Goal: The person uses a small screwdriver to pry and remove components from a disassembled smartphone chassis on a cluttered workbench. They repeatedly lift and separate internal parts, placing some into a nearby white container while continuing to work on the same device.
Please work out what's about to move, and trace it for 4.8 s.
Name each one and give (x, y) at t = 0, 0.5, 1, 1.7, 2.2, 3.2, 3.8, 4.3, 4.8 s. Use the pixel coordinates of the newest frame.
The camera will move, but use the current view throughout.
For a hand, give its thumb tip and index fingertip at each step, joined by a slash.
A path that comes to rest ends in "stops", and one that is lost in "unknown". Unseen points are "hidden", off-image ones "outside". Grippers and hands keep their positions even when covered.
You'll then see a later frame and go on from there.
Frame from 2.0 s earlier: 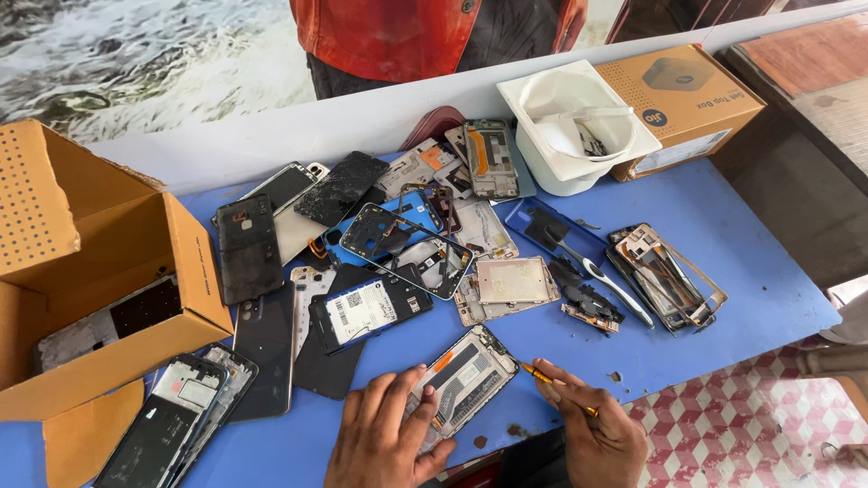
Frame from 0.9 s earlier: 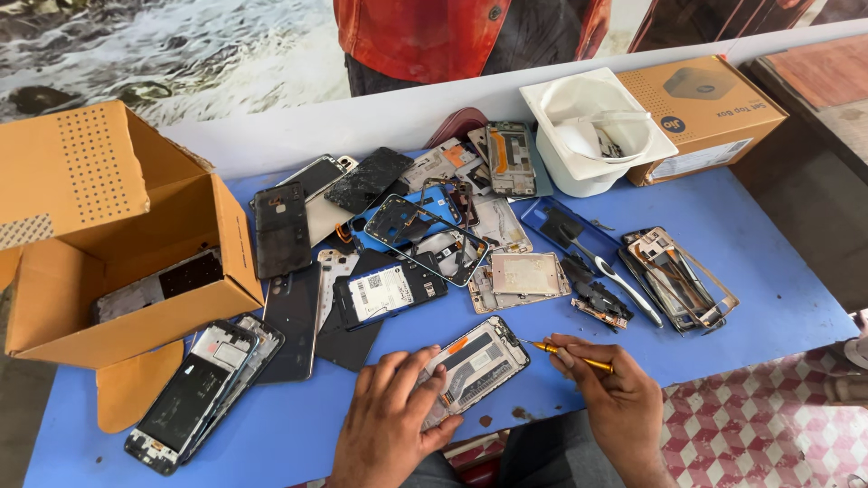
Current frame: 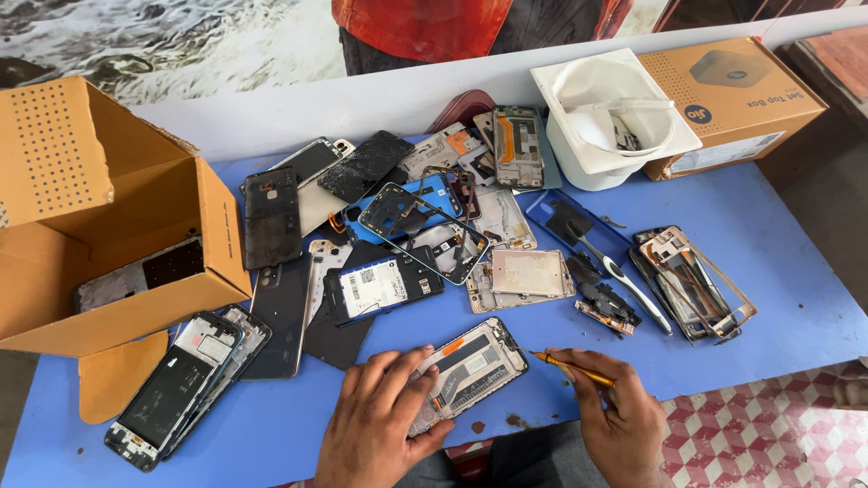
small orange screwdriver: (572, 367) (566, 351) (576, 351) (560, 341) (556, 332) (561, 322) (568, 325) (564, 328) (537, 351)
left hand: (449, 429)/(426, 376) (449, 427)/(429, 377) (492, 401)/(460, 342) (503, 357)/(491, 320) (504, 353)/(492, 318) (508, 344)/(500, 330) (504, 336)/(499, 331) (506, 327)/(499, 321) (505, 324)/(497, 322)
right hand: (577, 370)/(581, 351) (577, 349)/(580, 340) (581, 348)/(588, 340) (559, 337)/(573, 323) (553, 321)/(561, 303) (561, 315)/(563, 302) (569, 315)/(570, 302) (564, 321)/(571, 309) (536, 350)/(547, 339)

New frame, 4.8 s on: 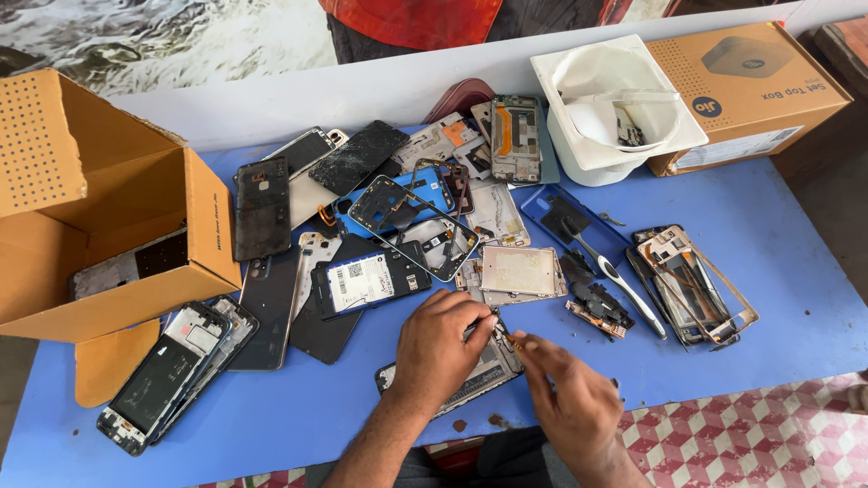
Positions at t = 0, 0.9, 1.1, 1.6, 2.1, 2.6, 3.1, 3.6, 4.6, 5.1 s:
silver phone chassis with orange flex strip: (452, 366) (451, 368) (452, 369) (452, 368) (453, 369) (459, 383) stops
right hand: (523, 351)/(535, 340) (522, 369)/(517, 353) (527, 374)/(524, 360) (532, 374)/(527, 358) (536, 373)/(531, 358) (537, 382)/(526, 360) (531, 381)/(521, 357) (535, 382)/(519, 362) (534, 378)/(522, 357) (539, 379)/(527, 359)

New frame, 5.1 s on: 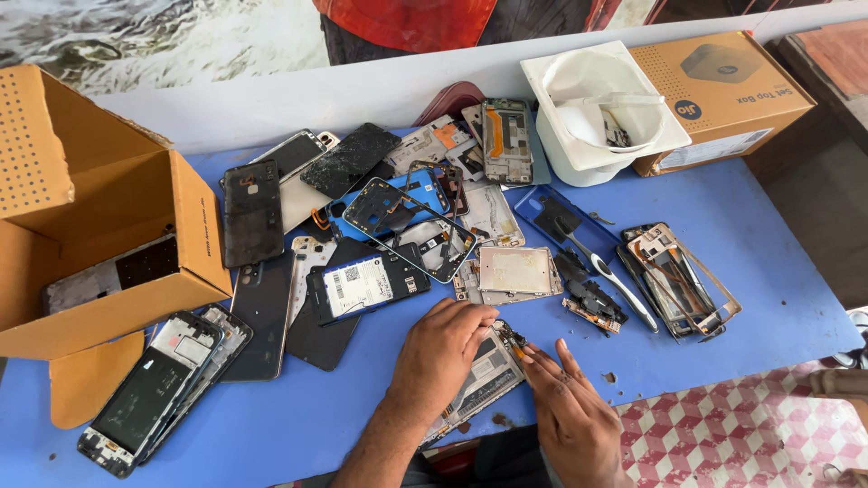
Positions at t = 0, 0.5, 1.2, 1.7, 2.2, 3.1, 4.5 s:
small orange screwdriver: (526, 358) (587, 388) (584, 346) (580, 348) (541, 352) (536, 370) (548, 349)
silver phone chassis with orange flex strip: (461, 385) (466, 384) (465, 380) (466, 383) (483, 391) (453, 388) (470, 387)
left hand: (490, 331)/(491, 314) (460, 335)/(455, 319) (514, 346)/(515, 321) (505, 342)/(496, 331) (526, 360)/(518, 344) (545, 432)/(514, 417) (426, 370)/(419, 352)
right hand: (540, 376)/(529, 356) (589, 396)/(594, 380) (582, 350)/(587, 340) (580, 352)/(577, 337) (545, 384)/(534, 369) (542, 417)/(538, 401) (554, 378)/(539, 365)

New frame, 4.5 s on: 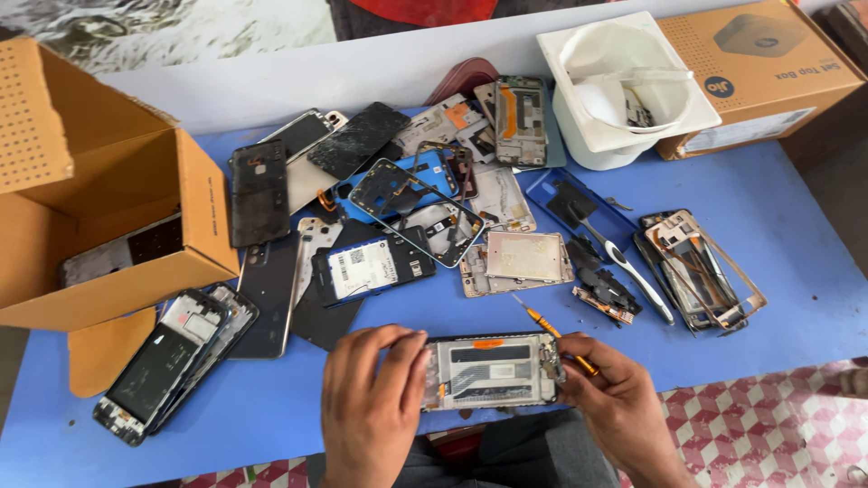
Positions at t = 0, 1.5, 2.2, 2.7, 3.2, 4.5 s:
small orange screwdriver: (557, 336) (557, 334) (553, 333) (550, 332) (550, 335) (593, 339)
left hand: (424, 352)/(417, 334) (418, 357)/(421, 342) (459, 342)/(448, 336) (497, 333)/(484, 325) (492, 345)/(482, 331) (445, 382)/(442, 369)
right hand: (562, 366)/(547, 351) (553, 362)/(546, 338) (548, 360)/(537, 339) (543, 362)/(534, 338) (540, 364)/(534, 341) (587, 360)/(581, 342)

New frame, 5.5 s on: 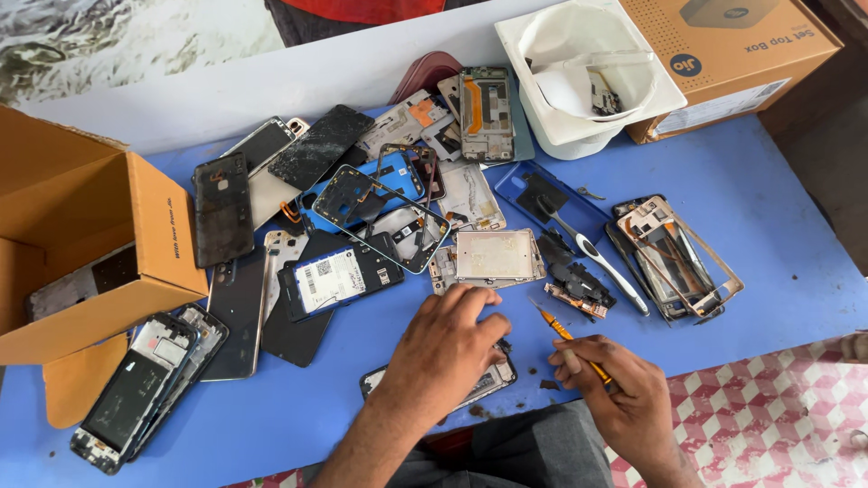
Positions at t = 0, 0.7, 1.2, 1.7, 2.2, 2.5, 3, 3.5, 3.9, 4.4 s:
small orange screwdriver: (574, 344) (568, 351) (540, 373) (523, 367) (500, 343) (503, 338) hidden hidden hidden hidden
silver phone chassis with orange flex strip: (439, 377) (445, 383) (445, 386) (443, 386) (443, 384) (449, 388) stops
left hand: (498, 363)/(495, 332) (491, 327)/(490, 320) (488, 322)/(492, 314) (486, 319)/(492, 307) (477, 314)/(481, 305) stops
right hand: (570, 360)/(559, 347) (573, 366)/(560, 350) (541, 380)/(541, 367) (520, 376)/(522, 361) (508, 372)/(505, 343) (516, 369)/(506, 342) (526, 367)/(510, 348) (527, 360)/(505, 330) (529, 375)/(507, 348) (525, 373)/(504, 351)

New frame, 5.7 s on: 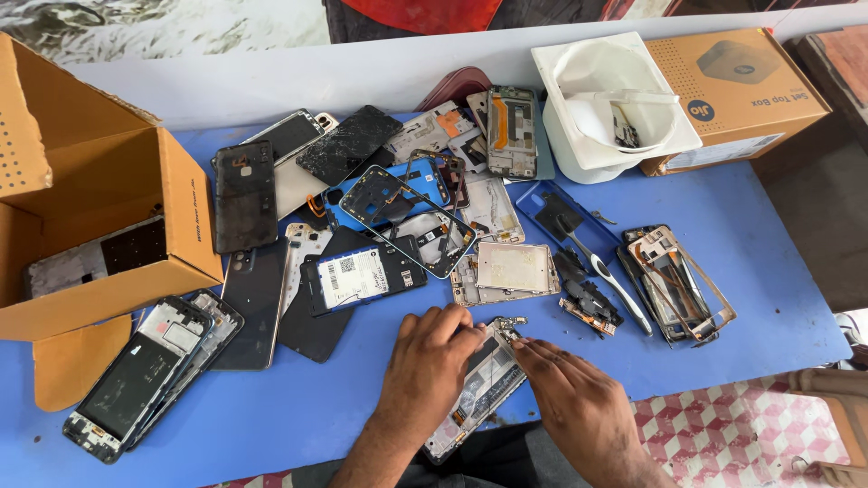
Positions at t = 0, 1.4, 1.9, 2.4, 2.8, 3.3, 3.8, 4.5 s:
right hand: (528, 376)/(519, 348) (549, 381)/(523, 350) (536, 377)/(520, 345) (536, 384)/(517, 345) (536, 370)/(519, 345) (531, 382)/(515, 345) (533, 383)/(513, 346) (538, 387)/(514, 346)

